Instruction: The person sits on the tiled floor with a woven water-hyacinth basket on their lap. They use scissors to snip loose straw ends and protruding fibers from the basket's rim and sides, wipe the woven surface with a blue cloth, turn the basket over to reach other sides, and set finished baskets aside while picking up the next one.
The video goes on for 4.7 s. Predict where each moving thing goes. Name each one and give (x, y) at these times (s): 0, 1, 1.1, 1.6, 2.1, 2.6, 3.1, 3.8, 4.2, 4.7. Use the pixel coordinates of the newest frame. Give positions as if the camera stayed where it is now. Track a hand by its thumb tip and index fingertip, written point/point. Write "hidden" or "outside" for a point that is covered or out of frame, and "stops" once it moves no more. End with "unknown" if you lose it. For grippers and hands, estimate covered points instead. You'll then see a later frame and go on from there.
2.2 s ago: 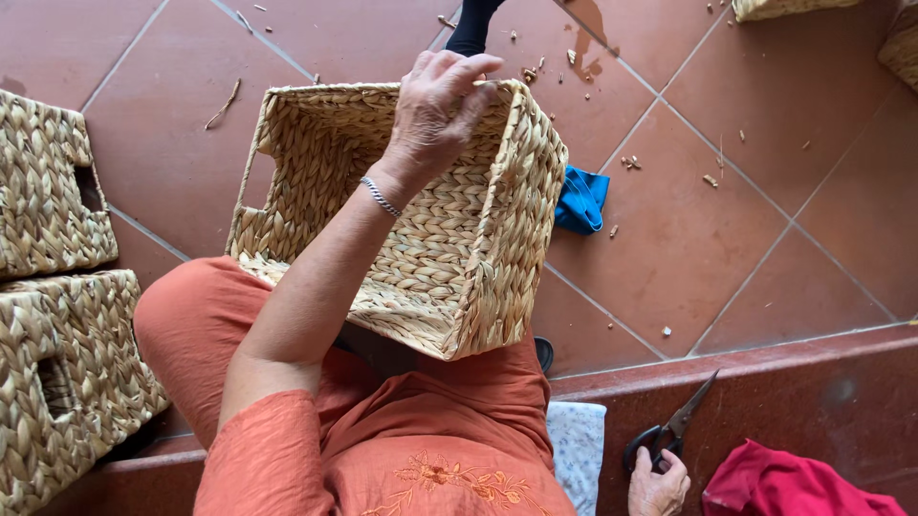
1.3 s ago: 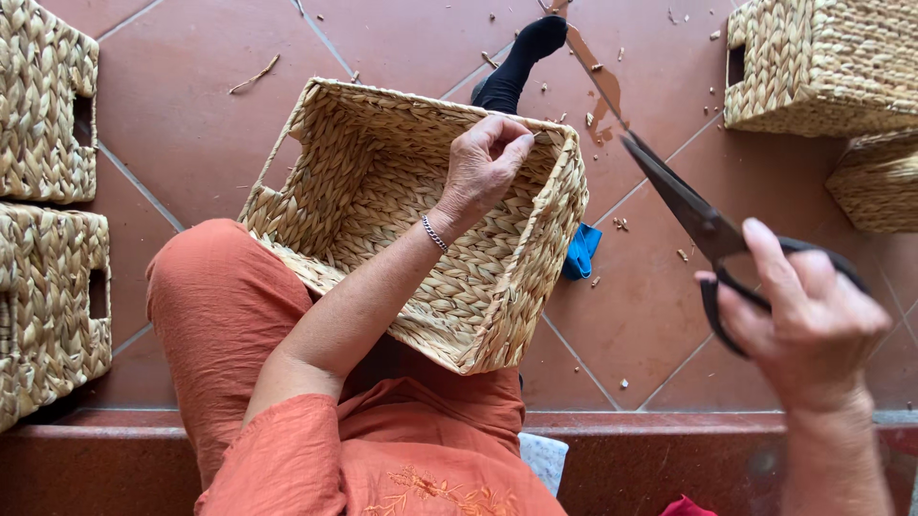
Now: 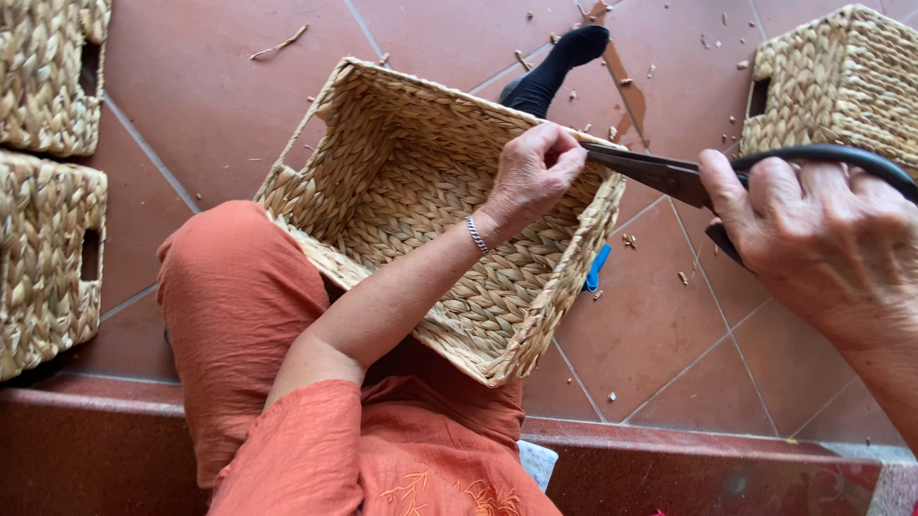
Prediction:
woven water-hyacinth basket: (442, 218) (440, 230) (448, 227) (479, 226) (475, 230) (475, 237) (473, 238) (465, 220) (400, 144) (297, 141)
black-handled scissors: (706, 186) (662, 230) (661, 233) (595, 264) (580, 268) (582, 258) (577, 260) (584, 267) (638, 277) (592, 352)
left hand: (581, 150)/(571, 156) (554, 146)/(554, 163) (503, 108)/(520, 131) (292, 149)/(284, 145) (367, 301)/(365, 276) (406, 344)/(411, 321) (400, 349)/(410, 328) (481, 393)/(454, 342) (303, 284)/(318, 258) (173, 257)/(222, 227)
right hand: (741, 202)/(719, 155) (701, 250)/(725, 206) (666, 278)/(720, 228) (591, 304)/(608, 265) (565, 312)/(599, 275) (555, 314)/(592, 277) (552, 314)/(591, 274) (537, 277)/(570, 225) (600, 287)/(614, 269) (560, 346)/(595, 346)

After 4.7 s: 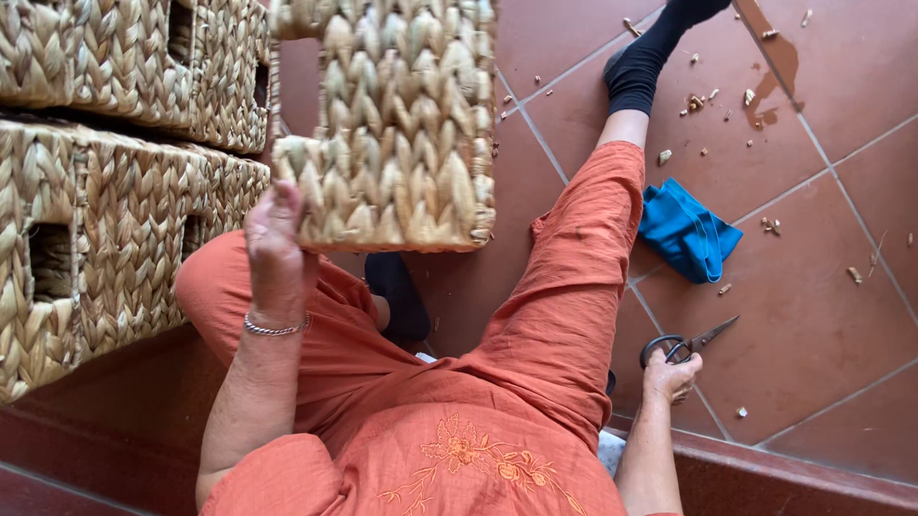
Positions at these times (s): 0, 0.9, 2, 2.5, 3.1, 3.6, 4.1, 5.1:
woven water-hyacinth basket: (390, 115) (330, 151) (338, 135) (329, 144) (325, 152) (355, 139) (405, 144) (404, 148)
black-handled scissors: (688, 345) (666, 338) stops
blue cloth: (686, 231) (718, 211) (370, 95) (469, 143) (438, 146) (541, 178) (556, 188) (499, 124)
left hand: (274, 190)/(316, 175) (186, 233)/(208, 193) (186, 197)/(195, 190) (183, 192)/(199, 189) (175, 209)/(193, 203) (202, 196)/(219, 189) (227, 184)/(263, 174) (441, 207)/(435, 189)
right hand: (658, 341)/(702, 347) (651, 266)/(677, 234) (356, 170)/(371, 118) (471, 170)/(485, 151) (436, 173)/(441, 149) (539, 175)/(538, 174) (556, 197)/(561, 183) (667, 250)/(668, 246)

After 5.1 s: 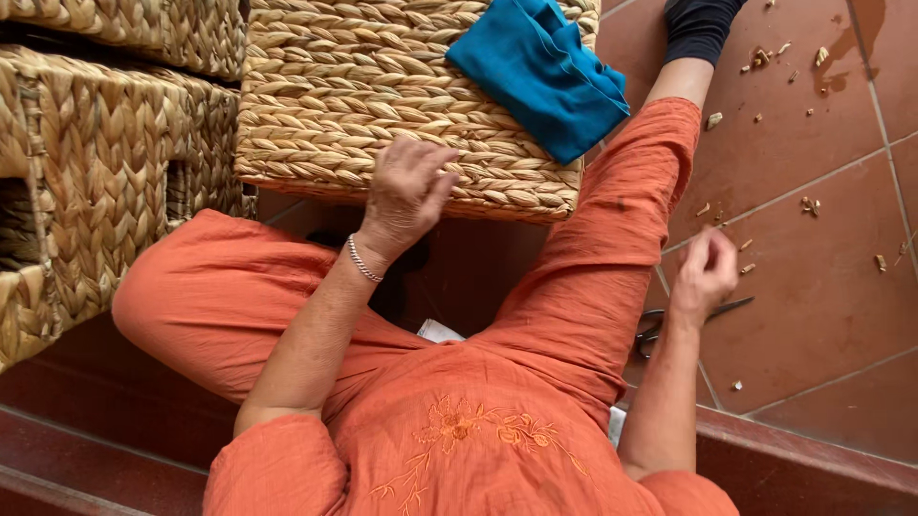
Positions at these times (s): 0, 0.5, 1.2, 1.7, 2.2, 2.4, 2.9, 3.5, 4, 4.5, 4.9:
black-handled scissors: (674, 321) (678, 320) (611, 246) (555, 214) (566, 213) (607, 204) (567, 198) (535, 173) (551, 184) (584, 200) (581, 204)
left hand: (457, 176)/(451, 153) (469, 167)/(462, 166) (461, 164)/(462, 166) (473, 166)/(468, 167) (435, 136)/(437, 140) (405, 119)/(410, 116) (449, 122)/(449, 125) (457, 120)/(454, 118) (404, 108)/(412, 97) (442, 133)/(433, 136) (465, 122)/(460, 133)
right hand: (703, 232)/(703, 227) (638, 313)/(667, 321) (602, 276)/(631, 236) (568, 242)/(565, 195) (580, 237)/(582, 194) (597, 238)/(624, 191) (580, 232)/(586, 187) (553, 207)/(546, 155) (561, 224)/(569, 167) (580, 243)/(602, 189) (577, 247)/(603, 193)

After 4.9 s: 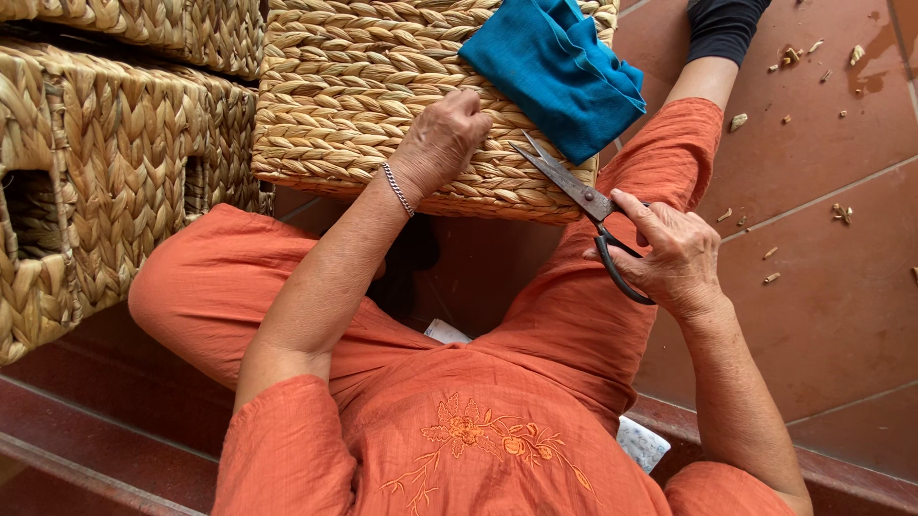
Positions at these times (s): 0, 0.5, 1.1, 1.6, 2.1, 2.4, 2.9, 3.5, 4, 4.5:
black-handled scissors: (594, 205) (578, 197) (562, 187) (550, 186) (552, 184) (544, 180) (570, 172) (611, 200) (595, 192) (563, 153)
left hand: (479, 120)/(473, 132) (475, 126)/(470, 128) (444, 132)/(445, 122) (451, 130)/(450, 126) (462, 124)/(459, 131) (450, 153)/(448, 158) (463, 225)/(461, 212) (498, 168)/(488, 135) (513, 152)/(494, 124) (388, 12)/(389, 18)
right hand: (589, 250)/(618, 194) (591, 237)/(601, 186) (570, 230)/(578, 176) (549, 228)/(566, 172) (546, 231)/(568, 171) (535, 227)/(558, 161) (560, 214)/(580, 154) (595, 242)/(622, 188) (586, 234)/(605, 180) (552, 203)/(581, 139)

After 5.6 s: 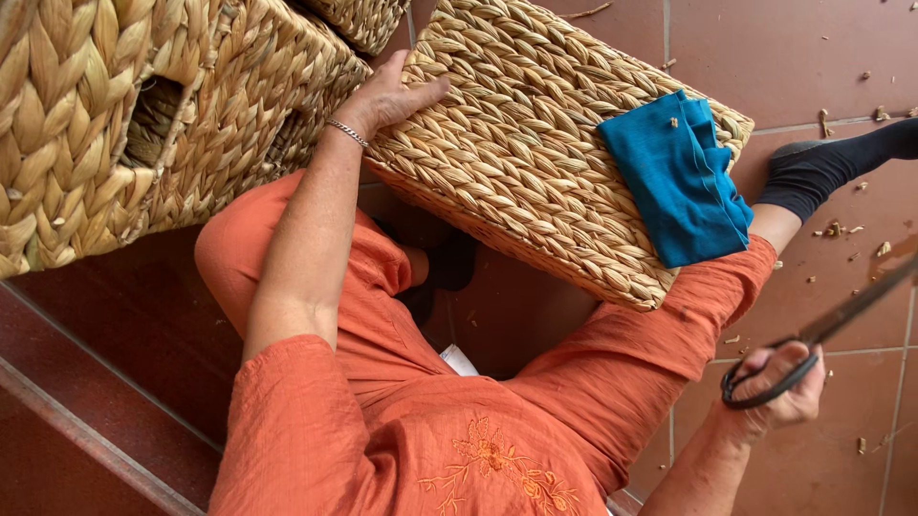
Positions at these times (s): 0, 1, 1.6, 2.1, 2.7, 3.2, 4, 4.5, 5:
black-handled scissors: (810, 337) hidden (683, 393) (681, 394) (677, 405) (779, 326) (542, 138) (718, 199) (734, 412)
blue cloth: (677, 176) (677, 176) (677, 176) (677, 176) (677, 176) (677, 176) (677, 176) (677, 176) (699, 188)
left hand: (447, 88)/(412, 52) (425, 128)/(416, 92) (444, 76)/(438, 61) (465, 64)/(466, 60) (469, 67)/(468, 68) (486, 57)/(482, 62) (494, 51)/(499, 50) (406, 49)/(406, 27) (617, 193)/(667, 153)
right hand: (796, 350)/(781, 350) (719, 292)/(757, 281) (673, 367)/(690, 374) (661, 376)/(682, 384) (650, 399)/(677, 409) (784, 343)/(794, 284) (555, 188)/(569, 134) (704, 220)/(737, 187) (735, 401)/(749, 399)

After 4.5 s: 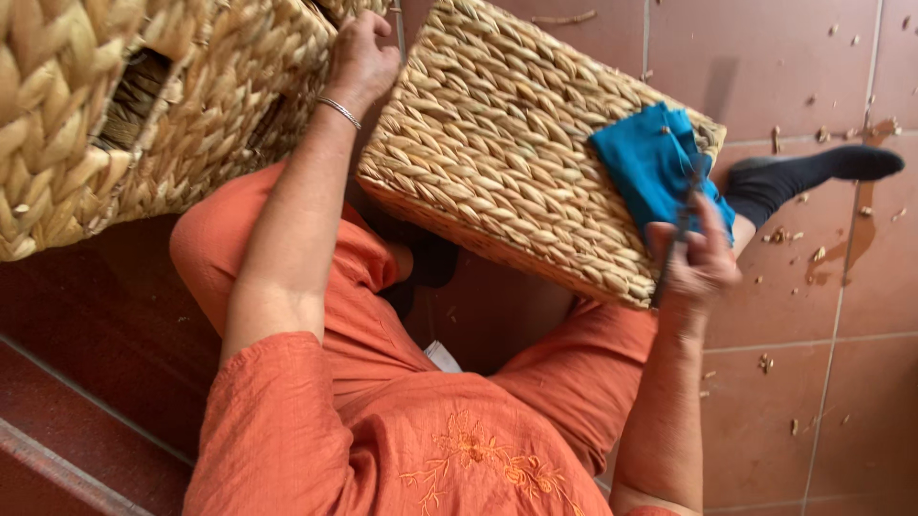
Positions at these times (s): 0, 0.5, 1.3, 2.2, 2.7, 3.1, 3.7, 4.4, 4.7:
woven water-hyacinth basket: (538, 155) (538, 155) (538, 155) (522, 163) (512, 153) (528, 154) (536, 157) (587, 200) (587, 187)
black-handled scissors: (688, 208) (683, 398) hidden (660, 431) stops
blue cloth: (660, 175) (665, 193) (560, 202) (445, 147) (593, 210) (388, 149) (684, 285) (839, 211) (763, 193)
left hand: (390, 41)/(391, 20) (591, 196)/(638, 163) (549, 202)/(546, 173) (428, 155)/(439, 133) (553, 229)/(572, 216) (374, 142)/(362, 113) (351, 134)/(317, 101) (456, 165)/(416, 95) (464, 143)/(421, 85)
right hand: (668, 225)/(699, 197) (683, 388)/(694, 387) (664, 350)/(676, 343) (564, 298)/(636, 279) (572, 286)/(623, 266) (589, 287)/(650, 275) (653, 296)/(696, 287) (827, 213)/(867, 196) (711, 210)/(791, 184)

